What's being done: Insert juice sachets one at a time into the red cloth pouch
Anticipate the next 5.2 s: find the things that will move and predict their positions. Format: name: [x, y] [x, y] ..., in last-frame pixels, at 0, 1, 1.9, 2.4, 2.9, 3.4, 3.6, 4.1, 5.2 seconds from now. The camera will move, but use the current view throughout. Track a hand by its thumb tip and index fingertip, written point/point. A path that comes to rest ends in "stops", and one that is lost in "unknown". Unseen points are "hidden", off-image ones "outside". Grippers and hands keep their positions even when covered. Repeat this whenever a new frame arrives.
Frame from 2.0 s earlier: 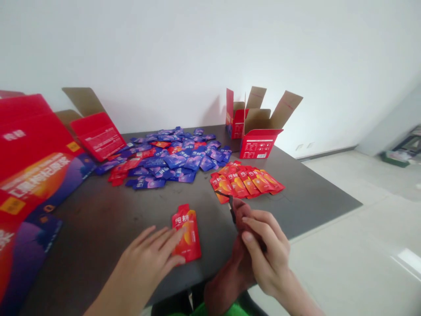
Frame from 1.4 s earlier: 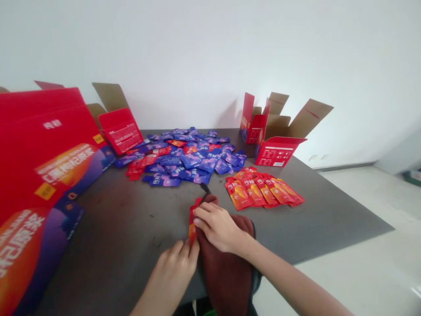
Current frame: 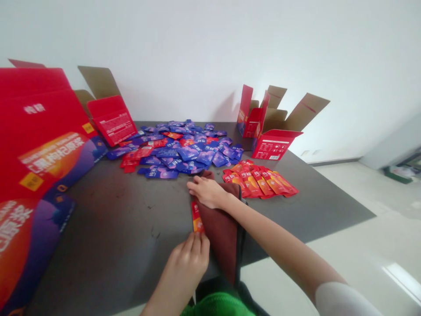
reddish-brown cloth with black trim: [222, 226] [230, 247] [232, 249] [232, 247] [231, 247] [231, 239] [224, 227] [230, 250] [224, 227]
red-orange juice sachet: [197, 219] [200, 226] [201, 226] [200, 229] [200, 225] [200, 225] [200, 222] [202, 231] [200, 221]
left hand: [191, 252]/[204, 239] [197, 249]/[206, 243] [197, 258]/[206, 251] [195, 257]/[207, 243] [198, 258]/[205, 252] [195, 259]/[208, 243] [195, 257]/[208, 243] [197, 258]/[208, 243] [198, 254]/[209, 242]
right hand: [190, 193]/[191, 193] [195, 205]/[194, 200] [206, 210]/[198, 208] [199, 218]/[191, 215] [203, 206]/[194, 204] [200, 205]/[191, 204] [198, 195]/[192, 195] [201, 224]/[192, 223] [197, 195]/[190, 196]

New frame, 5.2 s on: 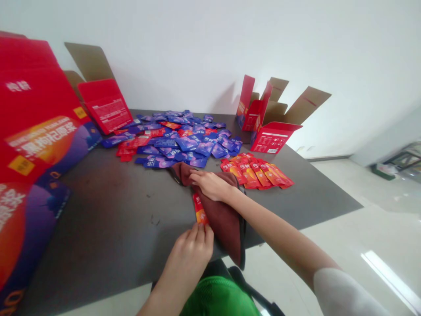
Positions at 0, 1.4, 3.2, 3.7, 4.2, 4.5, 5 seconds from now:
reddish-brown cloth with black trim: [222, 215] [367, 257] hidden [245, 217] [308, 238] [308, 246] [241, 225]
red-orange juice sachet: [199, 209] [259, 157] [261, 174] stops
red-orange juice sachet: [132, 144] [132, 144] [140, 138] [149, 129] [173, 175] [194, 216] [187, 211]
left hand: [198, 239]/[208, 229] [259, 173]/[254, 173] [148, 143]/[144, 138] [149, 128]/[146, 127] unknown
right hand: [196, 184]/[190, 185] [392, 258]/[398, 243] unknown

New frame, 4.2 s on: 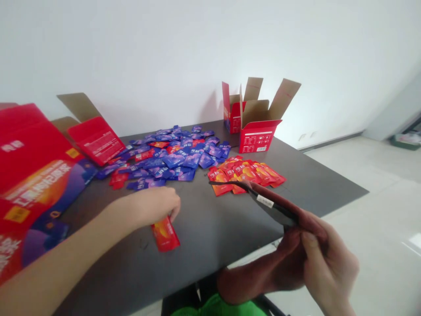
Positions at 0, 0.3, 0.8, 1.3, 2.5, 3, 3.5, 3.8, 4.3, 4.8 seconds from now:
reddish-brown cloth with black trim: [286, 241] [287, 251] [205, 242] [193, 253] [192, 261] [198, 248] [195, 258] [195, 257] [193, 267] [195, 246]
red-orange juice sachet: [152, 194] [176, 235] [171, 231] [155, 246] [158, 241] [152, 237] [156, 249] [154, 244] [155, 249] [153, 238]
right hand: [305, 230]/[298, 214] [306, 236]/[299, 219] [195, 200]/[186, 192] [160, 232]/[159, 230] [170, 219]/[156, 213] [171, 221]/[163, 218] [177, 235]/[162, 228] [171, 237]/[161, 230] [169, 233]/[158, 229] [168, 213]/[162, 213]

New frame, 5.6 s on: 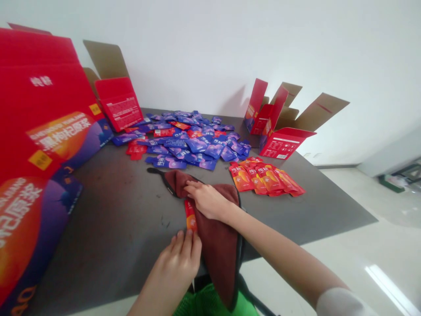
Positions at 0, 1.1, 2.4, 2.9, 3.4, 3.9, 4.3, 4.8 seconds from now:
reddish-brown cloth with black trim: [216, 233] [221, 240] [219, 247] [224, 254] [216, 231] [220, 247] [221, 241] [218, 230]
red-orange juice sachet: [191, 217] [194, 214] [191, 224] [192, 225] [191, 214] [193, 222] [194, 215] [193, 213]
right hand: [193, 195]/[184, 194] [200, 193]/[190, 188] [194, 215]/[185, 211] [200, 216]/[188, 211] [193, 188]/[187, 188] [193, 214]/[185, 210] [197, 195]/[189, 191] [192, 191]/[186, 191]

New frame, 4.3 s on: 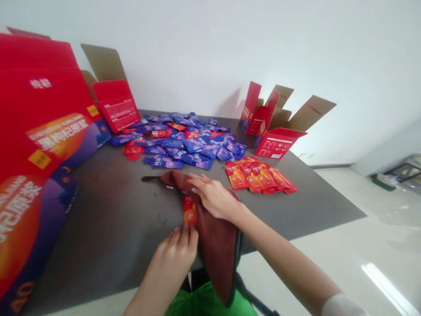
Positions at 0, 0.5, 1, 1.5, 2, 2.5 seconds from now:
reddish-brown cloth with black trim: [216, 235] [214, 226] [214, 238] [221, 238] [225, 228] outside
red-orange juice sachet: [190, 212] [189, 211] [192, 189] [190, 216] [191, 212] [259, 158]
left hand: [179, 244]/[193, 230] [178, 244]/[194, 229] [178, 243]/[193, 228] [179, 241]/[193, 227] [168, 244]/[187, 231] [267, 174]/[257, 174]
right hand: [193, 192]/[185, 189] [189, 189]/[182, 189] [192, 216]/[183, 212] [196, 204]/[183, 200] [217, 183]/[205, 172] outside

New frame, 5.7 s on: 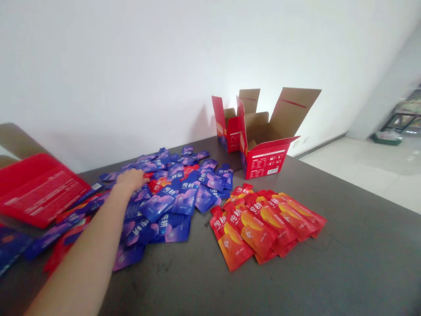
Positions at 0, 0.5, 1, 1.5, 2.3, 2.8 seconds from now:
red-orange juice sachet: [144, 176] [124, 165] hidden outside outside outside
left hand: [152, 177]/[149, 174] [122, 160]/[120, 160] unknown

